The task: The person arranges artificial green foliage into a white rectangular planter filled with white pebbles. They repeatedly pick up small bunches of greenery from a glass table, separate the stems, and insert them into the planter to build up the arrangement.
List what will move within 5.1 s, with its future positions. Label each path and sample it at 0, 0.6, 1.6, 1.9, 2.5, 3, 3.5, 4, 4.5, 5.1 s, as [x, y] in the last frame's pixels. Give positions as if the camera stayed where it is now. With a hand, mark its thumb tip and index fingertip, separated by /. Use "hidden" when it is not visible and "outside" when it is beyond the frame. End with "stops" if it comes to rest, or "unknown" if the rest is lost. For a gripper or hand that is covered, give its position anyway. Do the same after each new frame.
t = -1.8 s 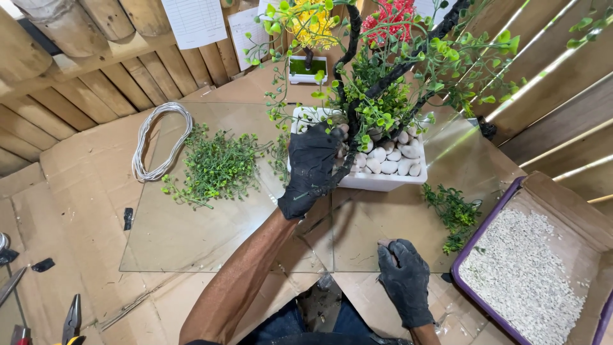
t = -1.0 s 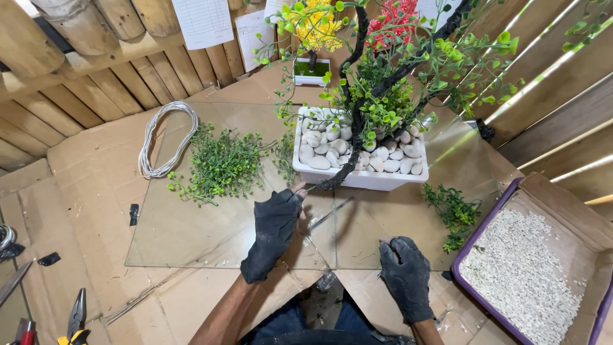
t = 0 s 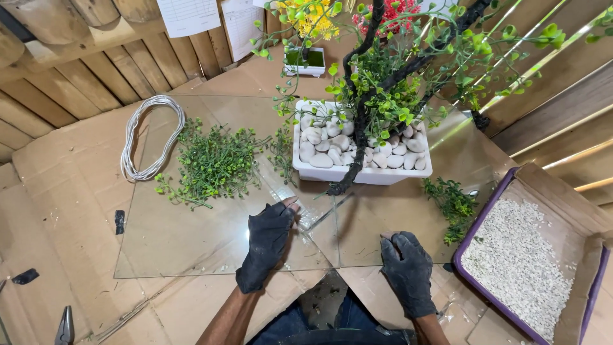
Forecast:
green artificial leaf sprig: [283, 156] [283, 156] [283, 156] [283, 156] [283, 156] [283, 156] [286, 210] [308, 224] [369, 221] [392, 222]
left hand: [291, 223]/[291, 201] [292, 217]/[293, 200] [282, 217]/[283, 205] [257, 203]/[247, 188] [286, 191]/[279, 180] [286, 240]/[290, 224] [237, 187]/[250, 171] [245, 195]/[237, 179] [229, 195]/[230, 185] [227, 191]/[234, 184]
right hand: [385, 240]/[386, 239] [386, 241]/[388, 243] [385, 241]/[387, 241] [385, 241]/[387, 242] [385, 240]/[383, 236] [376, 237]/[384, 234] [288, 228]/[297, 222] [337, 231]/[342, 222] [365, 227]/[366, 225] [355, 232]/[360, 240]

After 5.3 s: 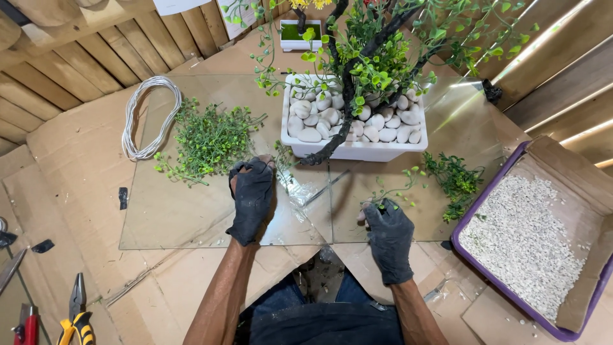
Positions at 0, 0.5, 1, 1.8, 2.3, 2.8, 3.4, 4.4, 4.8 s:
green artificial leaf sprig: [399, 189] [422, 104] [413, 90] [407, 91] [406, 92] [404, 91] [400, 99] [392, 96] [392, 96]
left hand: [238, 173]/[244, 163] [262, 165]/[253, 155] [272, 159]/[261, 151] [277, 163]/[263, 153] [272, 162]/[262, 150] [277, 163]/[266, 152] [281, 164]/[266, 151] [281, 173]/[270, 160] [234, 180]/[248, 163]
right hand: [363, 198]/[363, 211] [381, 122]/[396, 144] [378, 112]/[384, 122] [376, 112]/[383, 116] [377, 111]/[383, 115] [375, 109]/[381, 113] [361, 114]/[373, 117] [395, 163]/[406, 159] [386, 187]/[392, 201]

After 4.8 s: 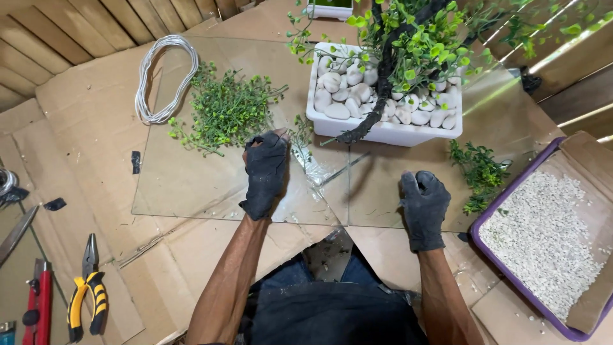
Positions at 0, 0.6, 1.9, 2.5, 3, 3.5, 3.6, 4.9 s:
small green artificial leaf sprig: [301, 132] [300, 131] [349, 166] [373, 164] [355, 180] [350, 187] [350, 180] [296, 119]
left hand: [249, 153]/[264, 137] [273, 146]/[272, 127] [346, 169]/[324, 149] [357, 173]/[343, 156] [381, 201]/[377, 197] [375, 195]/[372, 201] [377, 201]/[374, 202] [332, 140]/[325, 119]
right hand: [406, 174]/[411, 189] [389, 179]/[398, 187] [372, 207]/[367, 200] [402, 185]/[405, 195] [384, 197]/[384, 201] [386, 196]/[384, 192] [383, 196]/[383, 194] [374, 195]/[378, 189]

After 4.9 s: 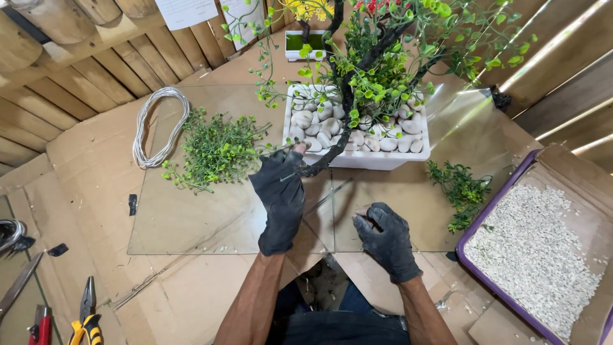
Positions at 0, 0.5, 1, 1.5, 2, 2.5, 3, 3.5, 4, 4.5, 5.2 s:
small green artificial leaf sprig: [276, 150] [278, 125] [282, 123] [286, 123] [286, 125] [286, 128] [289, 133] [300, 141] [300, 146] stops
left hand: [308, 167]/[299, 149] [332, 150]/[326, 132] [327, 151]/[329, 136] [327, 149]/[329, 126] [325, 154]/[326, 136] [331, 150]/[334, 138] [328, 153]/[331, 140] [333, 146]/[334, 136] [324, 146]/[315, 136] [323, 154]/[308, 144] [329, 155]/[312, 141]
right hand: [354, 216]/[356, 210] [352, 215]/[357, 210] [351, 217]/[359, 216] [350, 217]/[359, 216] [350, 218]/[359, 217] [352, 213]/[360, 209] [348, 158]/[360, 137] [343, 156]/[355, 137] [349, 162]/[351, 150] [353, 169]/[350, 152] [355, 175]/[346, 158]

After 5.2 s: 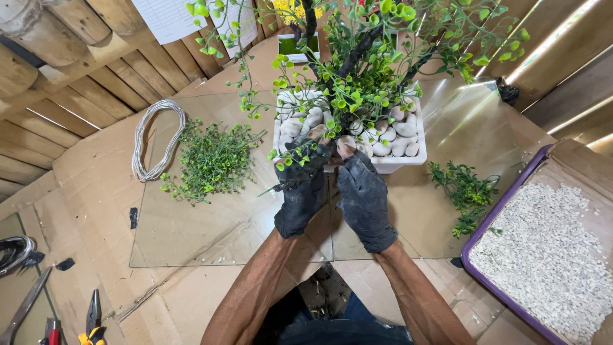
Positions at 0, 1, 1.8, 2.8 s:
green artificial sprig with round leaves: hidden hidden [238, 150] [259, 148]
left hand: [329, 160]/[310, 147] [300, 186]/[300, 173] [235, 194]/[228, 186] [273, 157]/[262, 144]
right hand: [351, 184]/[339, 167] [343, 190]/[349, 169] [362, 201]/[368, 203] [349, 204]/[357, 201]

